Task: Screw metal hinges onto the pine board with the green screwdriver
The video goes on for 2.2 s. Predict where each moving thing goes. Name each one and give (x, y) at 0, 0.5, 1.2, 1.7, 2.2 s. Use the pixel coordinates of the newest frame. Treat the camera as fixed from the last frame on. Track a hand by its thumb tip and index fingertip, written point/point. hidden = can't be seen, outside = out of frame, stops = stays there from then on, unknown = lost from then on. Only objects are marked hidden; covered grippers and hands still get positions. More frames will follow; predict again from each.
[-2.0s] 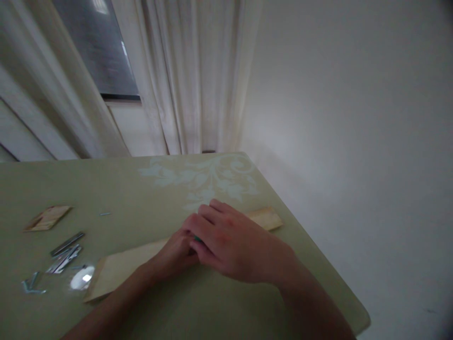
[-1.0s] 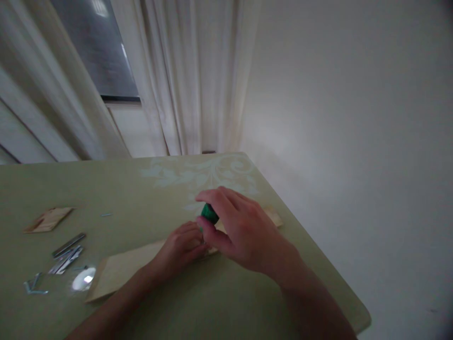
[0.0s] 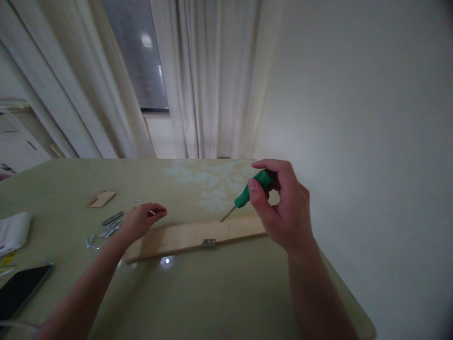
green-handled screwdriver: (246, 195) (267, 199) (205, 215) (209, 217) (210, 217)
small metal screw: (166, 212) (220, 209) hidden hidden hidden
left hand: (167, 213)/(166, 214) (221, 209)/(220, 210) (204, 243)/(204, 245) (204, 242)/(204, 242) (207, 245)/(201, 245)
right hand: (251, 183)/(254, 169) (270, 181)/(274, 170) (200, 207)/(199, 196) (199, 213)/(206, 212) (202, 206)/(210, 206)

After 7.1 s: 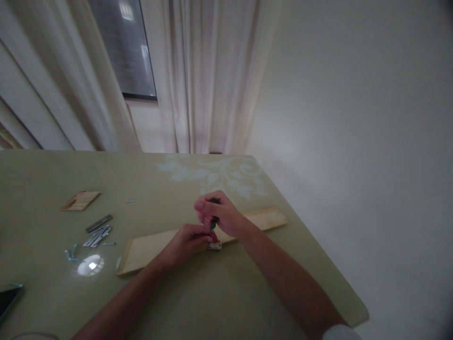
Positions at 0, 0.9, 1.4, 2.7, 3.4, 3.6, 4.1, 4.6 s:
right hand: (194, 206)/(206, 219) (192, 220)/(214, 227) (184, 248)/(198, 238) (208, 182)/(206, 207) (205, 191)/(212, 213) (185, 217)/(206, 230) (195, 201)/(207, 221) (199, 200)/(212, 219)

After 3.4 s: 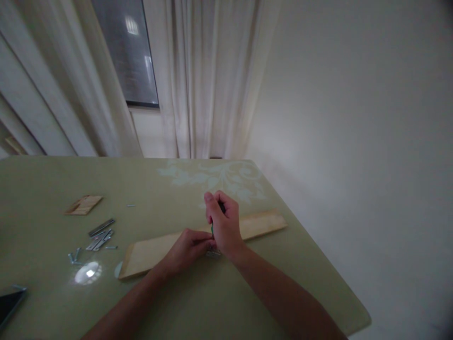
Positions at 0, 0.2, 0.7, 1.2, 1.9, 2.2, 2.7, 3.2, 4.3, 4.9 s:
green-handled screwdriver: (214, 225) (215, 225) (215, 224) (216, 224) (218, 220) (216, 213) (217, 210) (218, 206) (216, 216) (216, 222)
left hand: (216, 242)/(213, 253) (215, 244)/(217, 249) (215, 243)/(219, 245) (216, 242)/(217, 245) (216, 240)/(218, 244) (217, 241)/(216, 245) (216, 241)/(215, 244) stops
right hand: (206, 193)/(212, 214) (187, 218)/(207, 230) (197, 202)/(207, 222) (200, 201)/(213, 220) (197, 202)/(210, 213) (196, 201)/(209, 213) (195, 200)/(209, 207) (195, 197)/(209, 207) (193, 210)/(209, 224) (198, 211)/(201, 215)

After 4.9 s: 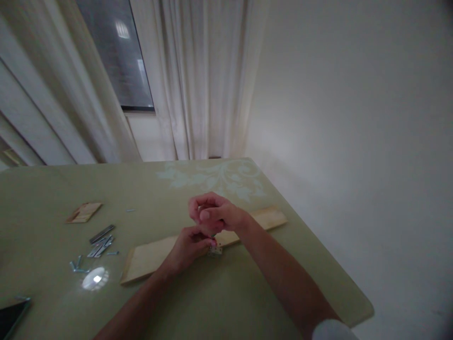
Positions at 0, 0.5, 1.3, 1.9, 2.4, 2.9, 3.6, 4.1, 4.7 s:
green-handled screwdriver: (211, 223) (210, 219) (211, 216) (210, 214) (206, 219) (206, 216) (211, 224) (211, 225) (254, 214)
small metal hinge: (216, 249) (216, 249) (216, 249) (216, 249) (216, 249) (216, 249) (216, 249) (216, 249) (212, 240)
left hand: (216, 240)/(213, 243) (215, 240)/(213, 241) (216, 241)/(218, 241) (213, 235)/(212, 240) (214, 240)/(212, 238) (217, 240)/(212, 241) (217, 238)/(215, 239) (213, 245)/(208, 252) (209, 237)/(205, 246)
right hand: (192, 213)/(196, 217) (186, 209)/(196, 210) (190, 219)/(201, 213) (194, 217)/(209, 211) (202, 222)/(206, 214) (201, 222)/(204, 214) (198, 213)/(212, 208) (214, 222)/(208, 220) (269, 213)/(267, 210)

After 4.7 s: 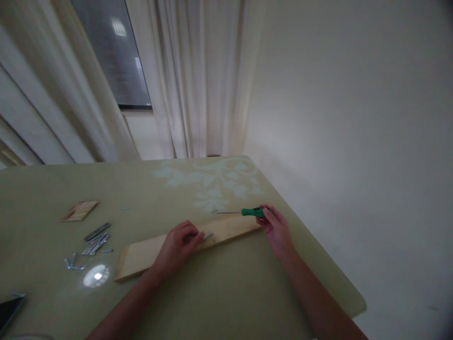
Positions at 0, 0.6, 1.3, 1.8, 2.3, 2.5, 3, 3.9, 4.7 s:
green-handled screwdriver: (248, 212) (251, 224) (261, 222) (261, 223) (258, 226) (259, 225) (268, 229) (260, 230) (261, 222)
long pine board: (200, 237) (200, 237) (200, 237) (200, 237) (200, 237) (200, 238) (177, 230) (153, 232) (153, 232)
small metal hinge: (207, 238) (207, 243) (208, 243) (176, 216) (154, 220) (139, 223) stops
left hand: (203, 235)/(199, 244) (198, 214)/(197, 214) (208, 245)/(208, 237) (179, 217)/(178, 217) unknown
right hand: (262, 211)/(261, 209) (264, 209)/(259, 211) (273, 206)/(271, 213) (272, 206)/(271, 213) (270, 208)/(271, 214) (271, 207)/(271, 214) (278, 207)/(275, 213) (269, 208)/(269, 216) (270, 205)/(271, 214)

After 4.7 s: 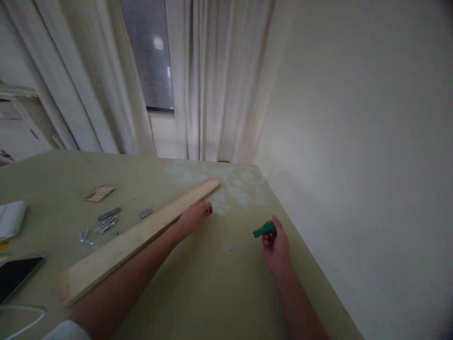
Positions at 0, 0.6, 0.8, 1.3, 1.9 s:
green-handled screwdriver: (259, 232) (258, 236) (257, 237) (238, 232) (174, 201)
left hand: (207, 214)/(211, 214) (215, 216)/(216, 216) (211, 218)/(214, 219) (136, 206)/(139, 208) (161, 215)/(164, 208)
right hand: (271, 216)/(271, 226) (269, 218)/(270, 227) (268, 219)/(269, 227) (254, 223)/(252, 223) (183, 189)/(187, 192)

